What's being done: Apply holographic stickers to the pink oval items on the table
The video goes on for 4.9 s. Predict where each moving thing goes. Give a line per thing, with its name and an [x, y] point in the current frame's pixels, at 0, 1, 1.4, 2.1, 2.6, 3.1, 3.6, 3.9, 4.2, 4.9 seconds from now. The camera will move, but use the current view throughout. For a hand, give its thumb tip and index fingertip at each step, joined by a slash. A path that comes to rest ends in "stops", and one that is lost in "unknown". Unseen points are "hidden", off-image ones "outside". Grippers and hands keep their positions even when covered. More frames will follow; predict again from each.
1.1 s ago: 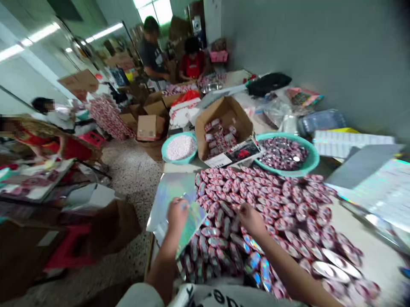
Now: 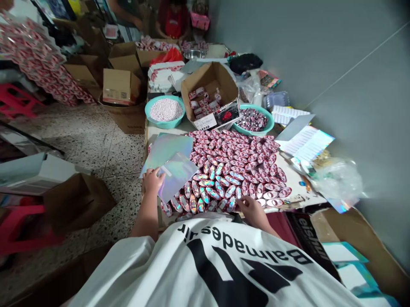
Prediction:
large holographic sheet: [166, 154] [173, 157] [173, 157] [173, 157] [173, 157] [170, 160] [176, 159] [176, 158] [158, 162] [163, 168]
small holographic sticker sheet: [176, 177] [177, 183] [176, 173] [223, 168] [254, 165] [260, 169] stops
holographic sticker strip: hidden hidden [154, 208] [189, 198] [179, 170] [152, 184] [118, 222] [127, 196] [119, 193] [135, 194]
left hand: [164, 173]/[160, 169] [167, 178]/[166, 176] [148, 210]/[141, 215] [186, 195]/[183, 198] [177, 170]/[174, 172] [147, 184]/[144, 187] [111, 225]/[108, 232] [121, 199]/[118, 203] [113, 194]/[109, 197] [127, 197]/[124, 202]
right hand: [236, 199]/[240, 206] [181, 184]/[175, 176] [183, 173]/[181, 165] unknown

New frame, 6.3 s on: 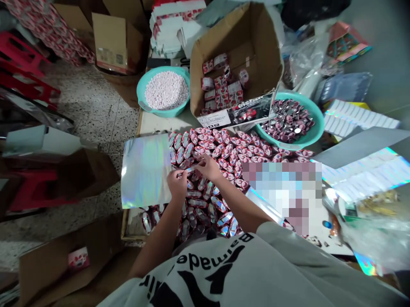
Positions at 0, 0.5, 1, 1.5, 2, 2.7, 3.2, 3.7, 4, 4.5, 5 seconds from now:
small holographic sticker sheet: [274, 195] [274, 195] [274, 195] [274, 195] [274, 195] [274, 195] [263, 188] [268, 187] [222, 247] [184, 232] [191, 215]
left hand: [186, 169]/[185, 172] [186, 172]/[185, 175] [185, 174]/[184, 175] [185, 173]/[181, 171] [182, 174]/[183, 173] [182, 177]/[184, 178] [194, 224]/[198, 230] [193, 245]/[198, 244] [196, 245]/[206, 233] [168, 232]/[179, 227] [175, 205]/[184, 204]
right hand: [195, 166]/[196, 159] [197, 166]/[194, 162] [195, 165]/[195, 161] [194, 166]/[197, 164] [194, 167]/[197, 167] [224, 164]/[219, 163] [282, 198]/[288, 200] [293, 199]/[290, 188] [229, 239]/[217, 229] [192, 226]/[191, 223] [199, 218]/[192, 217]

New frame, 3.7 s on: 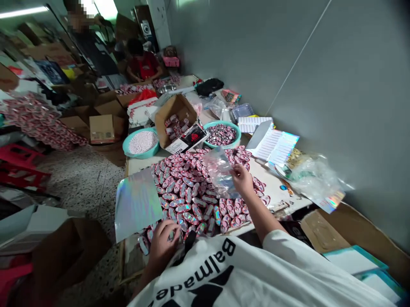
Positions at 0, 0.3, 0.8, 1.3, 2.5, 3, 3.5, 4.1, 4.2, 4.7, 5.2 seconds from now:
small holographic sticker sheet: [222, 174] [189, 219] [161, 227] [175, 226] [185, 216] [183, 220] [183, 224] [222, 192] [219, 193] [224, 194] [224, 194]
holographic sticker strip: hidden hidden hidden hidden hidden hidden hidden [161, 218] [165, 213] [180, 195] [177, 188]
left hand: [177, 228]/[182, 227] [169, 206]/[171, 193] [154, 214]/[160, 208] [163, 215]/[170, 212] [174, 219]/[176, 216] [174, 228]/[178, 223] [169, 237]/[171, 238] [159, 220]/[158, 223] [164, 216]/[163, 220] [176, 196]/[176, 201] [175, 190]/[176, 193]
right hand: [231, 171]/[229, 167] [190, 198]/[183, 198] [168, 202]/[169, 204] [180, 210]/[176, 215] unknown

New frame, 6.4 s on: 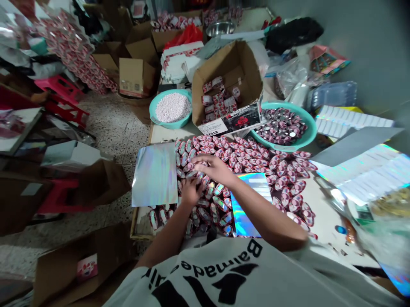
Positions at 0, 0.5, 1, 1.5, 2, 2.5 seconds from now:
small holographic sticker sheet: [252, 204] [252, 204] [252, 204] [248, 204] [246, 201] [241, 237]
left hand: [202, 184]/[201, 180] [202, 196]/[200, 184] [202, 187]/[201, 175] [205, 180]/[205, 172] [207, 180]/[204, 171] [239, 226]/[247, 213]

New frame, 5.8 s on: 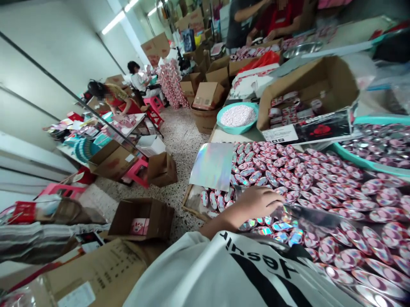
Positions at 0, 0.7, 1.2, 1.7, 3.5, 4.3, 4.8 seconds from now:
small holographic sticker sheet: [307, 217] [301, 225] [265, 214] [258, 217] hidden hidden [311, 231]
left hand: [281, 202]/[283, 203] [288, 210]/[291, 211] [255, 197]/[258, 202] [249, 202]/[255, 201] unknown

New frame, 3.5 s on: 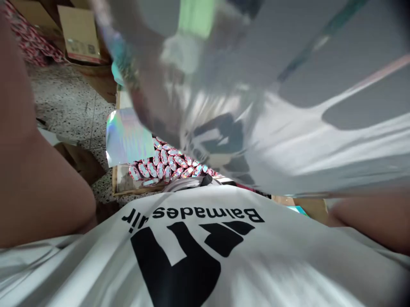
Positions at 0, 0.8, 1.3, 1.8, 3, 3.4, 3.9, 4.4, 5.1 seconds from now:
small holographic sticker sheet: hidden hidden [215, 161] [214, 165] [214, 148] [245, 141] stops
holographic sticker strip: hidden hidden hidden hidden [204, 147] [180, 148] [185, 154] [203, 150] [208, 144]

